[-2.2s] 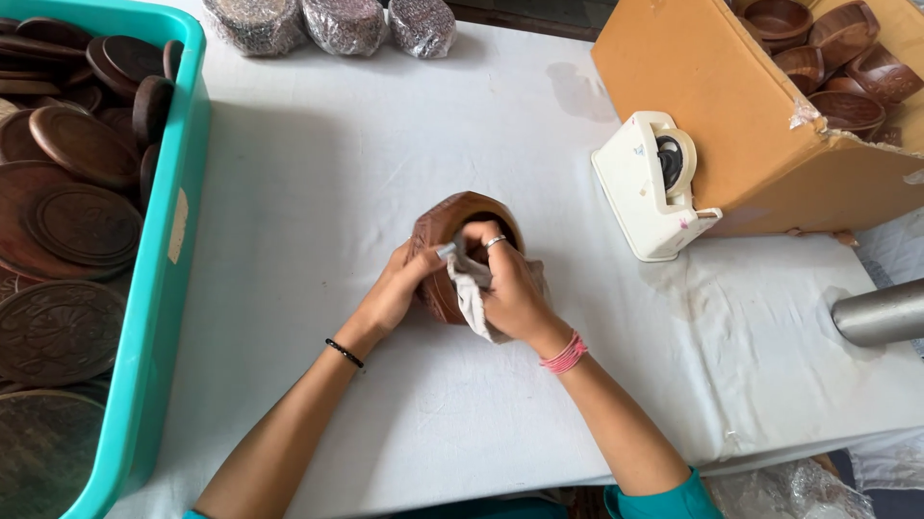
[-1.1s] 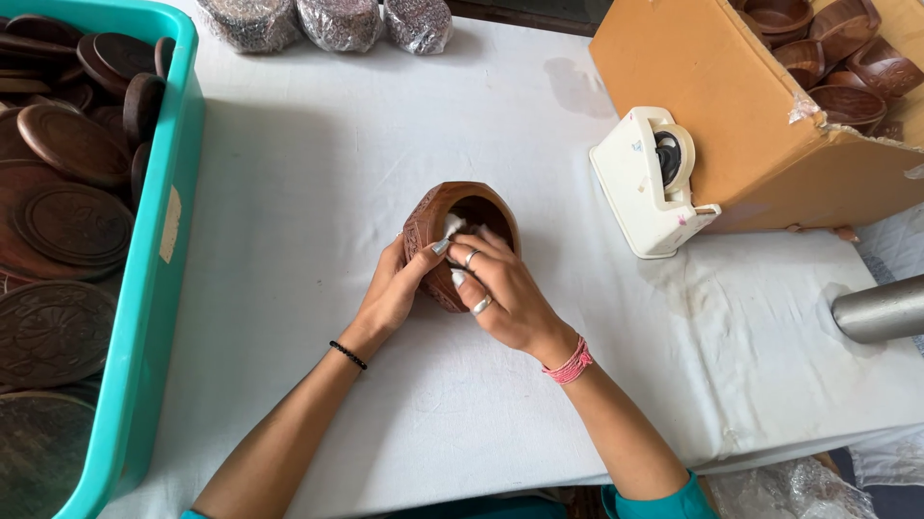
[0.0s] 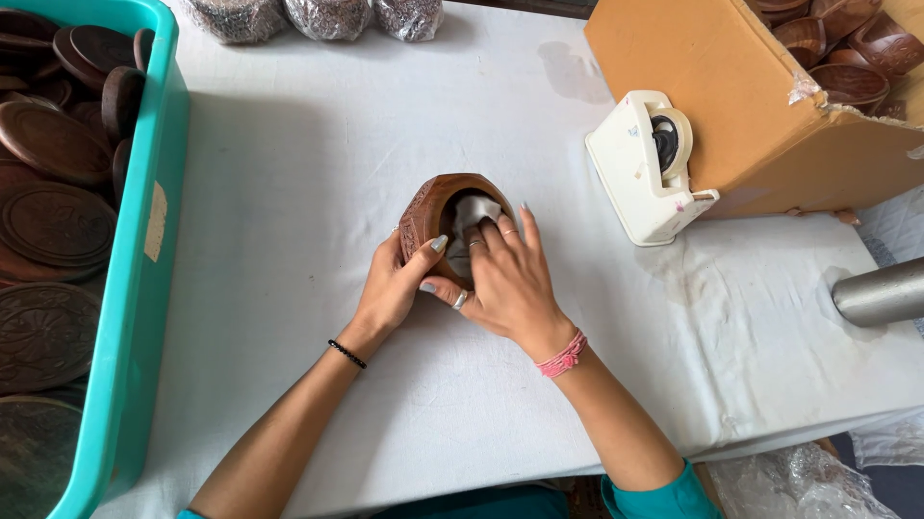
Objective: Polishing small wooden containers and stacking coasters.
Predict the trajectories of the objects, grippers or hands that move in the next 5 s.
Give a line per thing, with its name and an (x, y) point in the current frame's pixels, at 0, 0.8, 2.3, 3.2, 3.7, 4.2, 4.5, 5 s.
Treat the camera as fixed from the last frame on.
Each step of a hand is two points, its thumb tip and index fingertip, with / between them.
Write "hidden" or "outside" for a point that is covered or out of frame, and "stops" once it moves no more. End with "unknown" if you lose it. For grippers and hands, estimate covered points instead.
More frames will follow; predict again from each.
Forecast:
octagonal carved wooden container: (455, 231) (461, 238) (468, 252) (435, 237) (445, 252) stops
white polishing cloth: (474, 216) (461, 237) (494, 226) (588, 216) (555, 227) (555, 219) (540, 239) (554, 251)
left hand: (438, 243)/(437, 239) (440, 246)/(439, 240) (464, 283)/(446, 239) (411, 235)/(369, 216) (403, 242)/(380, 229) (402, 245)/(382, 225) (401, 246)/(379, 222) (408, 237)/(369, 194)
right hand: (423, 290)/(471, 241) (450, 287)/(456, 242) (502, 218)/(491, 182) (585, 194)/(626, 176) (555, 232)/(566, 207) (551, 223)/(566, 190) (513, 233)/(512, 208) (512, 240)/(522, 212)

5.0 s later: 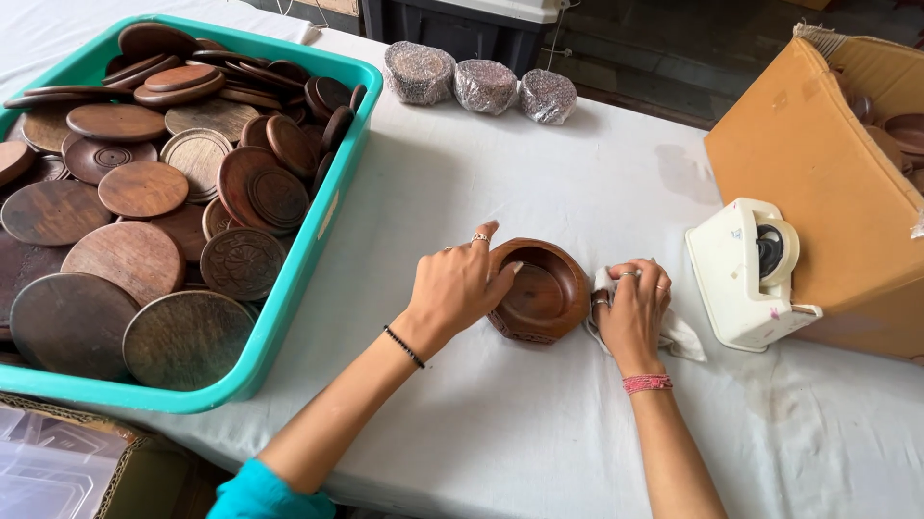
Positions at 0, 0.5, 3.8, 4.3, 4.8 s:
octagonal carved wooden container: (537, 290) (537, 290) (620, 279) (616, 277) (628, 279)
white polishing cloth: (642, 314) (650, 323) (577, 314) stops
left hand: (511, 266)/(486, 225) (325, 126)/(294, 104) unknown
right hand: (601, 297)/(616, 271) (602, 297)/(613, 282) (580, 289)/(602, 293) (577, 295)/(599, 301) (589, 294)/(608, 293)

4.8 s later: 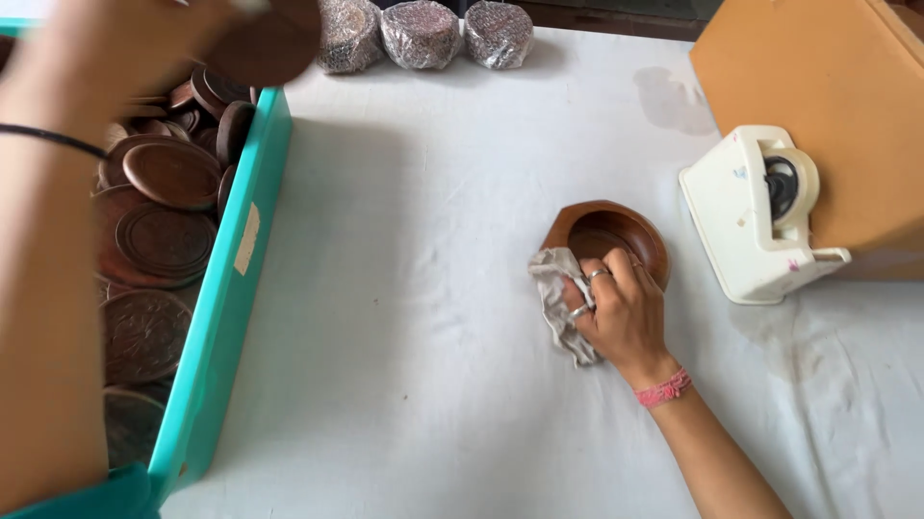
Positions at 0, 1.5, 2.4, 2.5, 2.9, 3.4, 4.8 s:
white polishing cloth: (560, 300) (525, 351) stops
tan carved coaster: hidden hidden hidden hidden (44, 101) (417, 255) (439, 278)
right hand: (565, 278)/(586, 271) (521, 364)/(549, 360) (521, 359)/(540, 351) (521, 359)/(540, 351) (522, 357)/(542, 352) stops

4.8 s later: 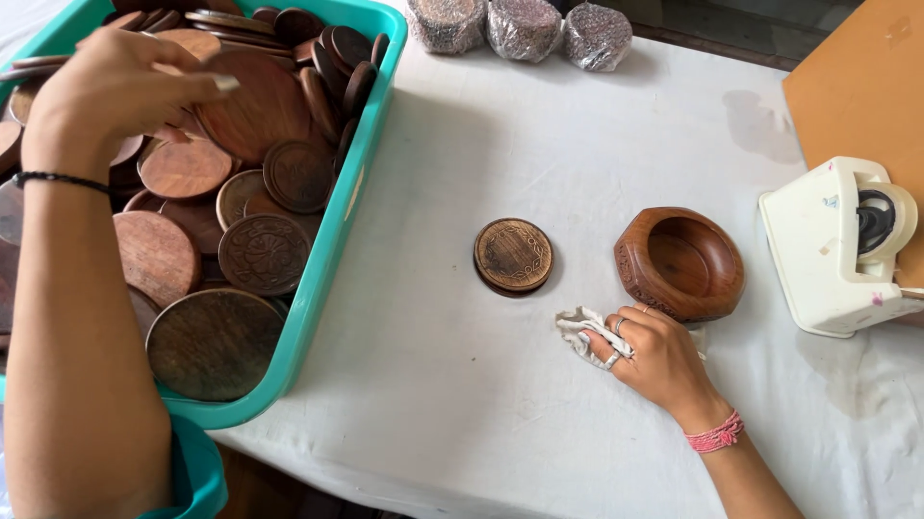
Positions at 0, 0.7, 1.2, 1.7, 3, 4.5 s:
reddish wooden coaster: (253, 104) (517, 240) (528, 259) stops
left hand: (235, 103)/(201, 99) (492, 230)/(479, 228) (492, 249)/(485, 197) (531, 295)/(513, 222) (233, 89)/(168, 31) (488, 215)/(473, 228)
right hand: (588, 338)/(608, 336) (587, 335)/(607, 334) (590, 335)/(611, 335) (592, 336)/(614, 336) (590, 334)/(610, 333) (585, 336)/(598, 309)

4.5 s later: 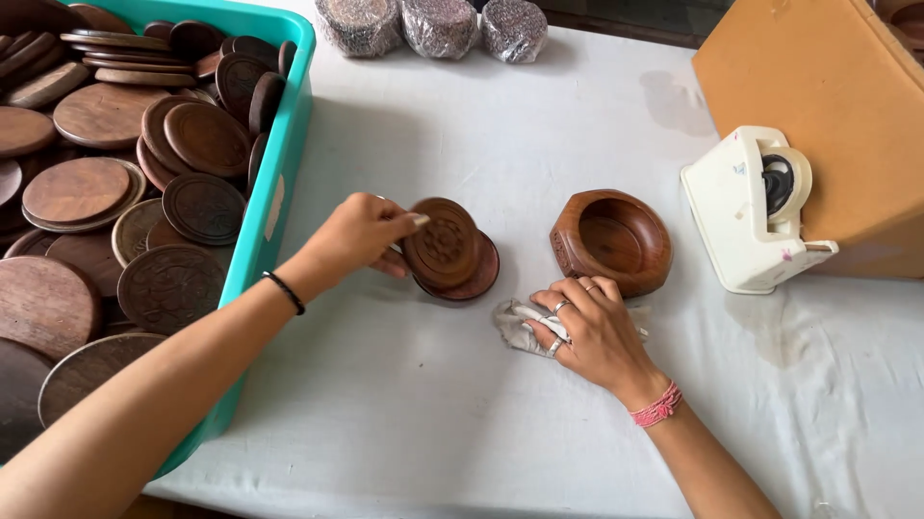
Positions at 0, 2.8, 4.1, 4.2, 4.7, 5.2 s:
white polishing cloth: (525, 326) (532, 339) (529, 317) (527, 315) (544, 321) (544, 321)
brown coaster with floral carving: (440, 241) (463, 263) stops
dark maroon coaster: hidden hidden (447, 253) (449, 253) (504, 263) (625, 231)
right hand: (528, 328)/(538, 299) (529, 330)/(534, 307) (527, 319)/(530, 294) (522, 318)/(523, 290) (535, 301)/(554, 261) (658, 243)/(666, 225)

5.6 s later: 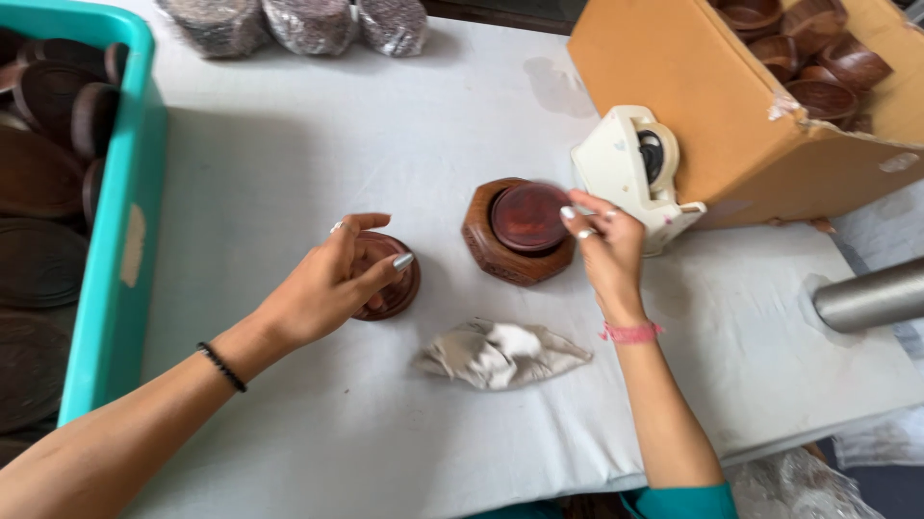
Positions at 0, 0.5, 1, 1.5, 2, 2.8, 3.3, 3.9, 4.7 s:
white polishing cloth: (500, 355) (500, 355) (500, 355) (500, 355) (500, 355) (505, 342) (465, 240) (468, 303) (493, 267)
dark maroon coaster: (531, 216) (443, 265) (432, 274) (443, 273) (433, 294) (447, 267) (437, 295) (450, 277) (452, 281)
left hand: (398, 256)/(377, 225) (397, 324)/(395, 242) (367, 316)/(365, 233) (393, 277)/(372, 210) (425, 293)/(419, 275) (424, 249)/(432, 251) (411, 266)/(426, 269) (399, 255)/(454, 256) (411, 265)/(452, 259)
right hand: (559, 218)/(565, 198) (485, 263)/(493, 235) (471, 276)/(477, 252) (478, 278)/(481, 259) (488, 275)/(483, 261) (514, 263)/(472, 258) (489, 300)/(471, 263) (462, 312)/(468, 285) (485, 289)/(493, 281)

